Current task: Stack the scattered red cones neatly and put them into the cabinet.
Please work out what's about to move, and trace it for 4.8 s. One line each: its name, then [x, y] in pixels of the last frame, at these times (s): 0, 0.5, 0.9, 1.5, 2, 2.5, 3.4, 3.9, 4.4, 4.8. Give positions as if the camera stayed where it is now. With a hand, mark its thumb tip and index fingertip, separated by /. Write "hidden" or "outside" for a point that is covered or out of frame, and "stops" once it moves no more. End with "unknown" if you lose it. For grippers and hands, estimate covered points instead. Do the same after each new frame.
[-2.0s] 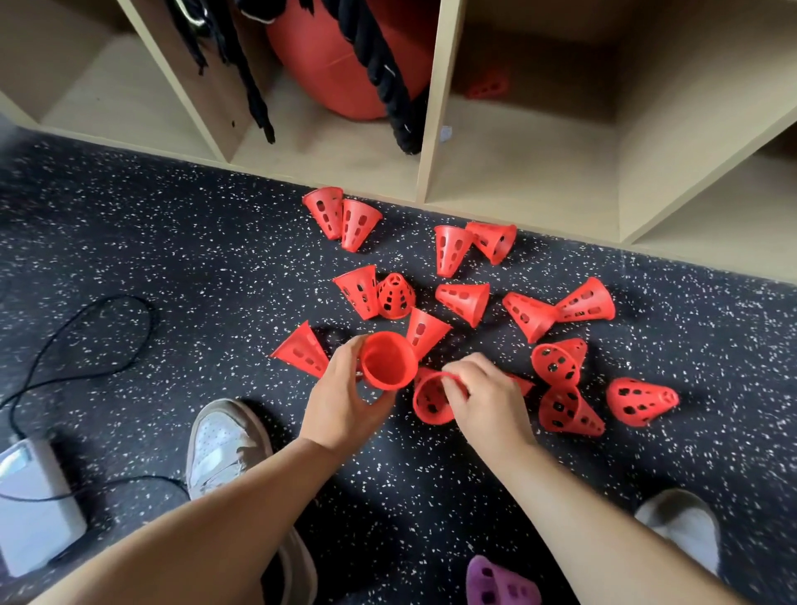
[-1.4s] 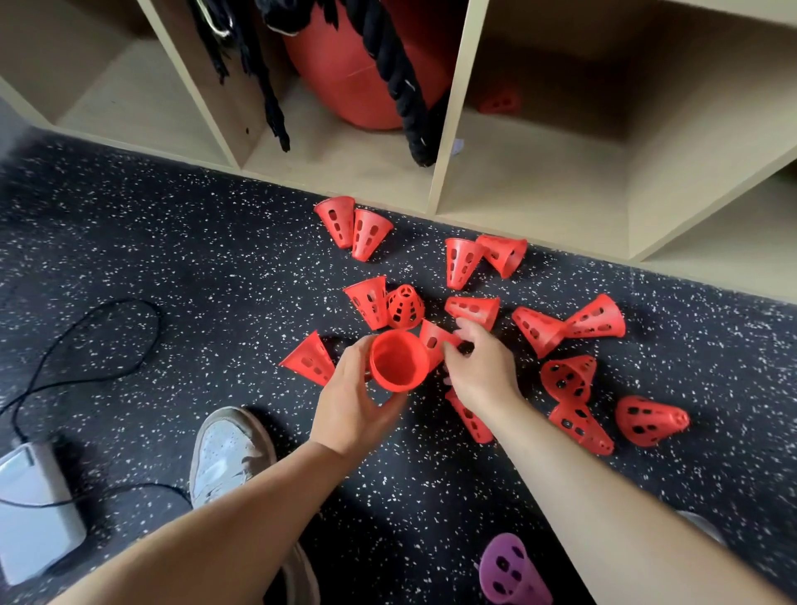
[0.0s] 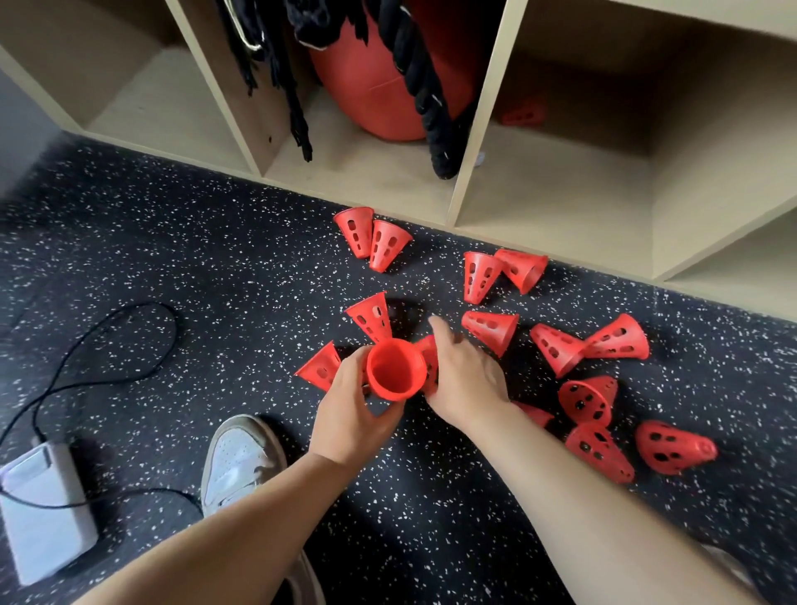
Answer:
stack of red cones: [395, 371] [371, 382] [390, 385] [439, 391] [469, 400] [531, 402] [571, 408] [550, 389] [513, 374] [475, 348]
red perforated cone: [427, 361] [427, 365] [456, 357] hidden hidden hidden hidden hidden hidden hidden
red perforated cone: [533, 415] [533, 415] [533, 415] [479, 433] [506, 367] hidden hidden hidden hidden hidden
red perforated cone: [588, 400] [588, 400] [588, 400] [588, 400] [588, 400] [588, 400] [595, 403] [611, 359] hidden hidden
left hand: [403, 397]/[386, 353] [384, 410]/[364, 363] [398, 413]/[385, 368] [446, 424]/[429, 372] [481, 428]/[475, 379] [535, 437]/[522, 381] [571, 445]/[564, 385] [552, 424]/[553, 369] [518, 405]/[508, 350] [478, 382]/[459, 324]
right hand: [435, 387]/[437, 322] [428, 374]/[440, 355] [449, 376]/[464, 358] [479, 459]/[472, 423] [526, 399]/[527, 385] [597, 498]/[602, 499] [631, 449]/[611, 405] [638, 409]/[653, 383] [577, 394]/[586, 361] [536, 352]/[567, 327]

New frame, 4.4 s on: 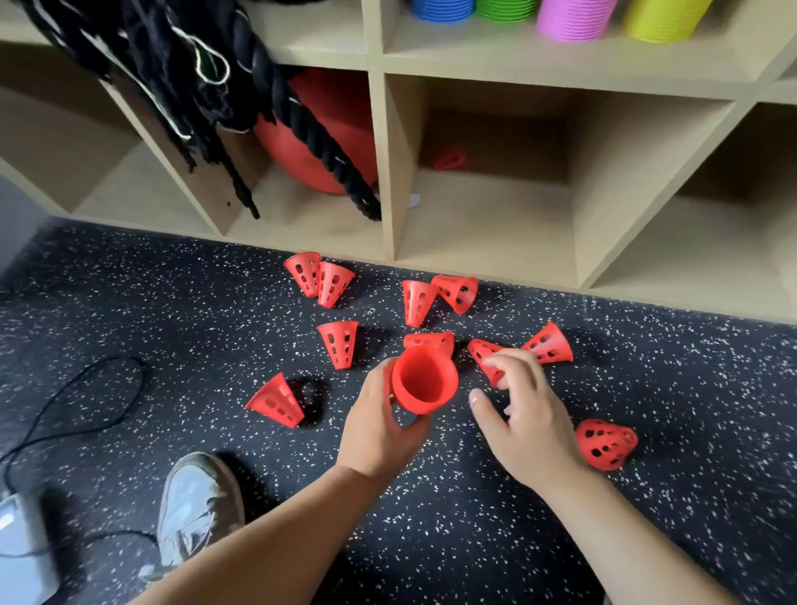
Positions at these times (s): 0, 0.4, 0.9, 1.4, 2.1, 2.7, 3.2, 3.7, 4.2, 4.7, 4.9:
stack of red cones: [422, 380] [393, 362] [388, 363] [393, 362] [367, 351] [361, 346] [365, 331] [392, 351] [419, 351] [435, 347] [456, 358]
red perforated cone: [487, 358] [483, 358] [483, 377] [414, 336] hidden hidden hidden hidden hidden hidden hidden
red perforated cone: [276, 400] [276, 400] [276, 400] [276, 400] [276, 400] [276, 400] [282, 401] [352, 309] hidden hidden hidden
red perforated cone: [339, 343] [339, 343] [339, 343] [339, 343] [339, 343] [339, 343] [339, 343] [340, 341] [341, 339] [370, 299] [444, 325]
left hand: [433, 409]/[412, 358] [398, 393]/[378, 343] [391, 393]/[370, 343] [407, 387]/[385, 337] [381, 378]/[353, 334] [365, 387]/[339, 334] [276, 385]/[267, 402] [347, 324]/[338, 317] [341, 339]/[325, 306] [374, 304]/[359, 307] [442, 341]/[425, 327]
right hand: [472, 390]/[483, 361] [461, 362]/[490, 337] [467, 368]/[481, 355] [419, 356]/[395, 340] [435, 340]/[430, 336] [331, 376]/[370, 323] [333, 357]/[372, 314] [360, 373]/[390, 338] [390, 374]/[427, 338] [406, 366]/[438, 337] [422, 369]/[454, 338]

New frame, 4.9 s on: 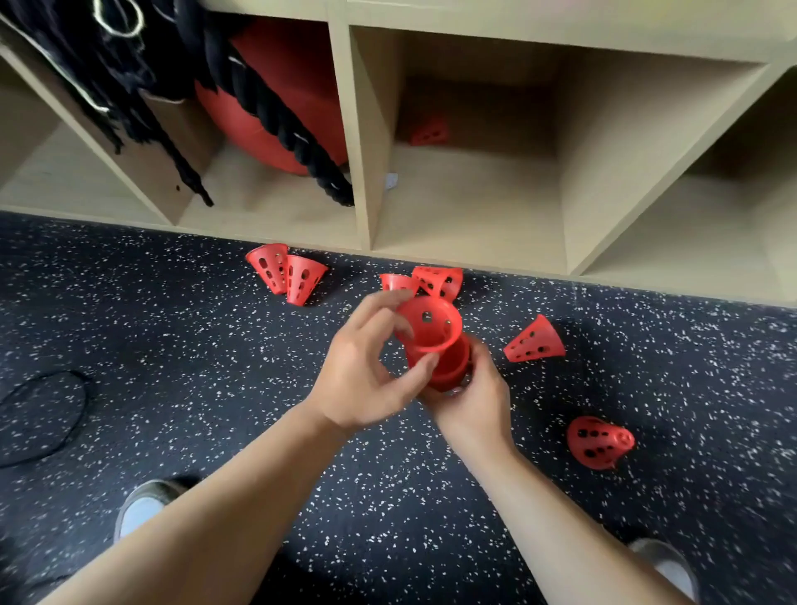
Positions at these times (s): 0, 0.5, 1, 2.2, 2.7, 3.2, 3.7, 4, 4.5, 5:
stack of red cones: [445, 365] [446, 361] [436, 372] [437, 431] [413, 430] [407, 381] [375, 324] [405, 316] [419, 327] [421, 331]
red perforated cone: [598, 442] [598, 442] hidden [563, 456] [494, 388] hidden hidden hidden hidden hidden
red perforated cone: [303, 278] [303, 278] [303, 278] [303, 278] [303, 278] [303, 278] [303, 278] [311, 271] [340, 269] hidden
left hand: [428, 351]/[408, 336] [461, 408]/[434, 337] [452, 402]/[427, 356] [461, 467]/[425, 411] [434, 472]/[399, 419] [426, 413]/[400, 361] [365, 356]/[357, 320] [327, 275]/[300, 239] [353, 280]/[328, 274] [368, 345]/[373, 291]
right hand: [407, 380]/[441, 343] [415, 393]/[448, 351] [547, 340]/[533, 337] [560, 477]/[594, 439] [468, 431]/[512, 404] [363, 429]/[415, 345] [344, 348]/[382, 301] [375, 336]/[408, 297] [390, 347]/[424, 307] [391, 359]/[420, 320]

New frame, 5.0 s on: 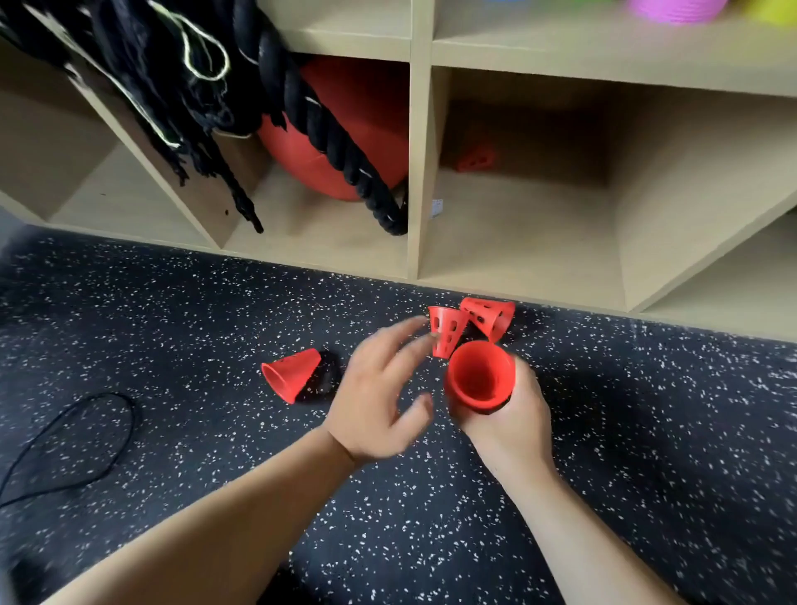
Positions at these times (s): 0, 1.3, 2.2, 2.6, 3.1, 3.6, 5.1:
stack of red cones: [479, 375] [493, 377] [394, 332] [417, 342] [394, 336] [443, 357] [670, 520]
red perforated cone: [489, 317] [489, 317] [488, 301] [423, 328] hidden hidden hidden
red perforated cone: [447, 329] [447, 329] [447, 329] [455, 311] [466, 285] hidden hidden
left hand: [429, 393]/[434, 333] [461, 366]/[464, 313] [416, 367]/[381, 308] [436, 376]/[406, 319] [414, 371]/[380, 315] [459, 402]/[424, 332] outside
right hand: [446, 404]/[479, 364] [459, 403]/[522, 344] [496, 305]/[500, 298] [438, 342]/[434, 317] [473, 290]/[472, 287] [444, 389]/[502, 293] [616, 568]/[679, 474]

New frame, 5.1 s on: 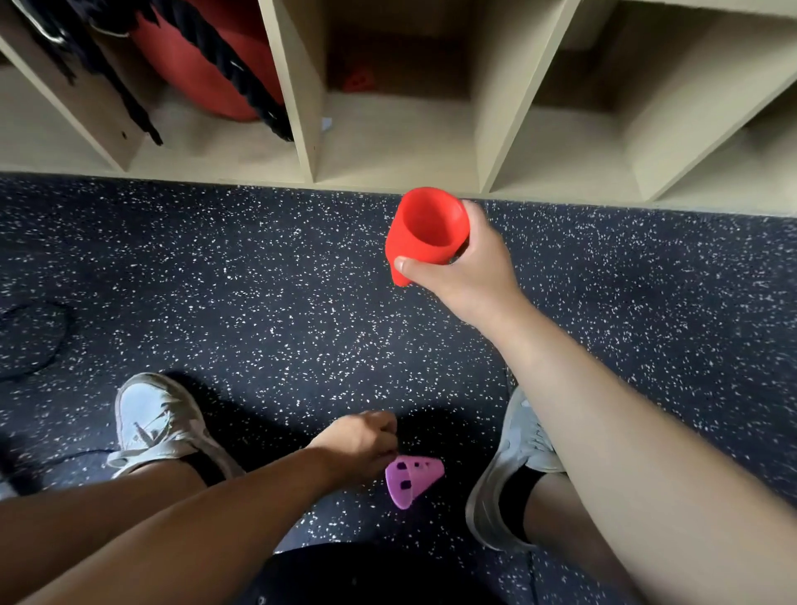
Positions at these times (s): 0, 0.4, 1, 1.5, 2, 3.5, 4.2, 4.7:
stack of red cones: [425, 233] [427, 221] [386, 101] outside outside outside outside outside
pink perforated cone: [411, 479] [369, 340] [296, 176] [310, 93] outside outside outside outside
left hand: [394, 454]/[384, 456] [364, 342]/[357, 347] [264, 154]/[277, 162] [301, 40]/[326, 47] outside outside outside outside
right hand: [398, 264]/[431, 210] [400, 256]/[433, 203] [369, 173]/[399, 114] outside outside outside outside outside

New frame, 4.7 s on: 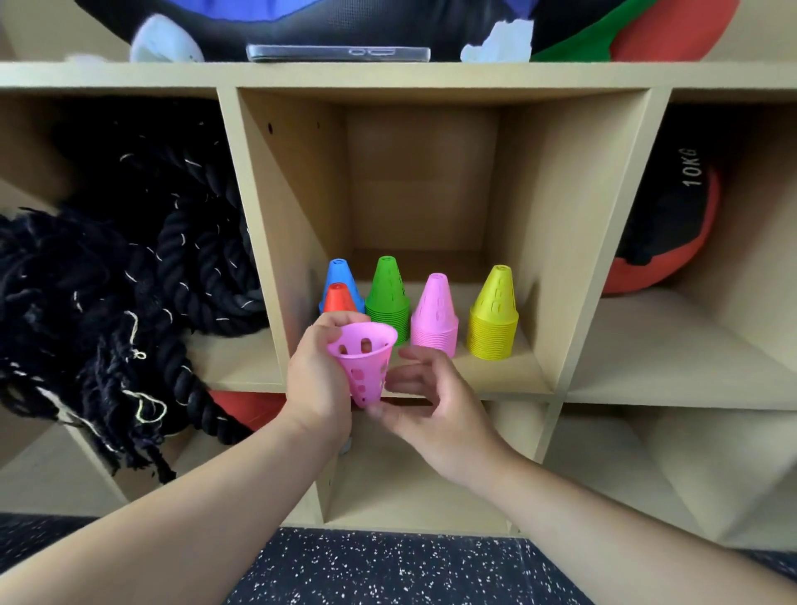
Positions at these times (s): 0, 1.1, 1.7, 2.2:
pink perforated cone: [364, 361] [448, 266] [432, 299] [432, 299]
left hand: [341, 334]/[366, 328] [383, 325]/[377, 295] [389, 338]/[382, 298] [390, 366]/[378, 320]
right hand: [365, 411]/[398, 354] [449, 256]/[461, 260] [430, 333]/[440, 280] [421, 365]/[437, 310]

